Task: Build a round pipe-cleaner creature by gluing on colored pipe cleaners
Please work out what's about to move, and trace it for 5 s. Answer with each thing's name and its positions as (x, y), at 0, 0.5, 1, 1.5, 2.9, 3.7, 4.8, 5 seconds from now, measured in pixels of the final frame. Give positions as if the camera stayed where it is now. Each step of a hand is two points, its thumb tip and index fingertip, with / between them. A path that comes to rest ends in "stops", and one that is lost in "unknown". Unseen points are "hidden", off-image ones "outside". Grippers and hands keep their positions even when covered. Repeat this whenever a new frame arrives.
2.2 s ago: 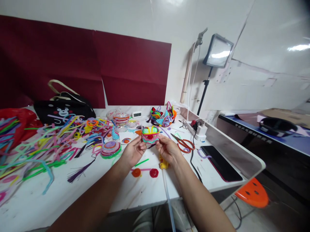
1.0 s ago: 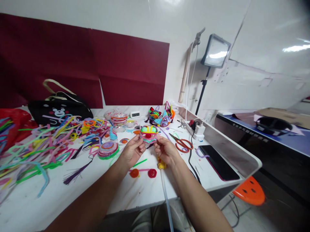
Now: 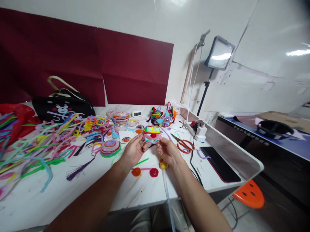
round multicolored pipe-cleaner creature: (152, 134) (152, 135) (152, 135) (151, 134) (144, 129) (127, 128) (133, 133) (133, 134)
dark multicolored bundle of pipe cleaners: (157, 115) (157, 115) (157, 115) (157, 115) (157, 115) (157, 115) (153, 118) (150, 118)
left hand: (145, 135)/(143, 137) (147, 136)/(144, 138) (149, 139)/(146, 138) (147, 137)/(143, 138) (141, 132)/(137, 132) (125, 131)/(118, 133) (130, 135)/(127, 135) (131, 136)/(127, 136)
right hand: (158, 138)/(160, 138) (158, 139)/(160, 138) (158, 139)/(160, 139) (160, 136)/(159, 137) (162, 126)/(161, 126) (157, 115)/(157, 113) (149, 118)/(151, 112) (145, 121)/(147, 113)

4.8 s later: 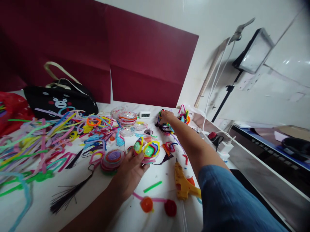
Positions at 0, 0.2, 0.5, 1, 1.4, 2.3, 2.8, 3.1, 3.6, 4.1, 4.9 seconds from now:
left hand: (145, 153)/(139, 151) (145, 154)/(139, 151) (146, 154)/(139, 151) (146, 155)/(139, 151) (146, 154)/(140, 151) (147, 154)/(139, 153) (146, 155)/(140, 153) (148, 159)/(141, 157) (145, 160)/(142, 157) stops
right hand: (159, 121)/(162, 114) (155, 126)/(158, 115) (152, 128)/(156, 117) (156, 120)/(157, 118) (156, 119)/(158, 117) (172, 120)/(170, 120) (195, 173)/(186, 166) (180, 185)/(164, 166) (165, 177)/(151, 160) (172, 178)/(158, 158) (178, 188)/(165, 170)

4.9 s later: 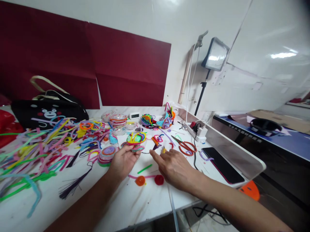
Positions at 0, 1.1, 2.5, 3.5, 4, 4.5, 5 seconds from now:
left hand: (134, 147)/(131, 146) (134, 147)/(132, 146) (141, 148)/(136, 144) (139, 148)/(133, 144) (136, 148)/(131, 147) stops
right hand: (161, 163)/(150, 153) (181, 183)/(176, 176) (181, 183)/(178, 178) (181, 183)/(177, 179) (181, 183)/(177, 180) stops

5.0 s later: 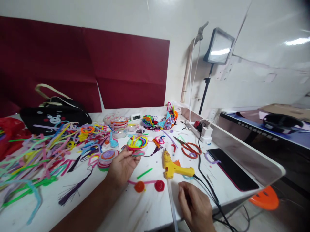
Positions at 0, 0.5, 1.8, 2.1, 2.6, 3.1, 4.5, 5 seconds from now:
right hand: (182, 190)/(178, 188) (182, 190)/(178, 189) (181, 190)/(179, 191) (182, 190)/(179, 191) (181, 191)/(179, 191) (180, 190)/(178, 190) (196, 179)/(196, 186) (165, 140)/(164, 143)

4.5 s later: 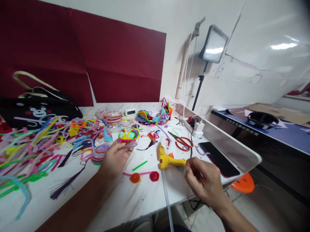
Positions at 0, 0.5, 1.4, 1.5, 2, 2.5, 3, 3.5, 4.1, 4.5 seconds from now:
round multicolored pipe-cleaner creature: (129, 137) (134, 141) (137, 143) (137, 143) (134, 142) (131, 139) (134, 139) (135, 139) (133, 137) (133, 137)
short pale pink pipe cleaner: hidden hidden hidden (140, 126) (141, 117) (148, 107) (142, 149) (140, 147) (142, 142) (140, 145)
left hand: (126, 144)/(121, 144) (131, 147)/(124, 146) (131, 149)/(131, 142) (131, 149)/(130, 142) (131, 148)/(128, 142) (128, 146)/(124, 145) (133, 147)/(128, 144) (133, 144)/(130, 143) (130, 143)/(126, 143) (131, 143)/(126, 142)
right hand: (188, 168)/(188, 174) (160, 134)/(159, 137) (135, 123)/(136, 122) (135, 119)/(137, 118) (140, 115)/(141, 115) (146, 108)/(150, 110) (146, 145)/(145, 148) (143, 146)/(142, 148) (141, 145)/(146, 146) (140, 146)/(145, 148)

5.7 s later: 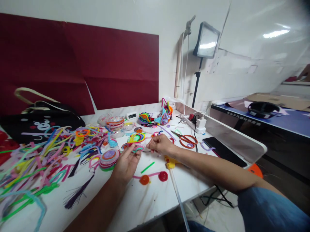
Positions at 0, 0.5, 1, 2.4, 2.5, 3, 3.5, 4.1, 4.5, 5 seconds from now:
short pale pink pipe cleaner: (144, 148) (144, 149) (144, 148) (144, 147) (144, 147) (145, 144) (146, 144) (151, 143) (146, 142) (143, 145)
left hand: (135, 146)/(132, 146) (134, 146)/(131, 145) (134, 146)/(131, 146) (135, 146)/(132, 146) (135, 146)/(132, 146) (136, 146)/(131, 146) (130, 144)/(127, 145) (126, 143)/(125, 143) (133, 146)/(127, 146) (136, 145)/(129, 145)
right hand: (145, 147)/(151, 149) (142, 149)/(151, 151) (143, 150)/(150, 151) (144, 147)/(152, 147) (144, 147)/(153, 146) (143, 146)/(152, 145) (146, 145)/(155, 145) (154, 142)/(160, 145) (149, 143)/(155, 147) (147, 144)/(152, 149)

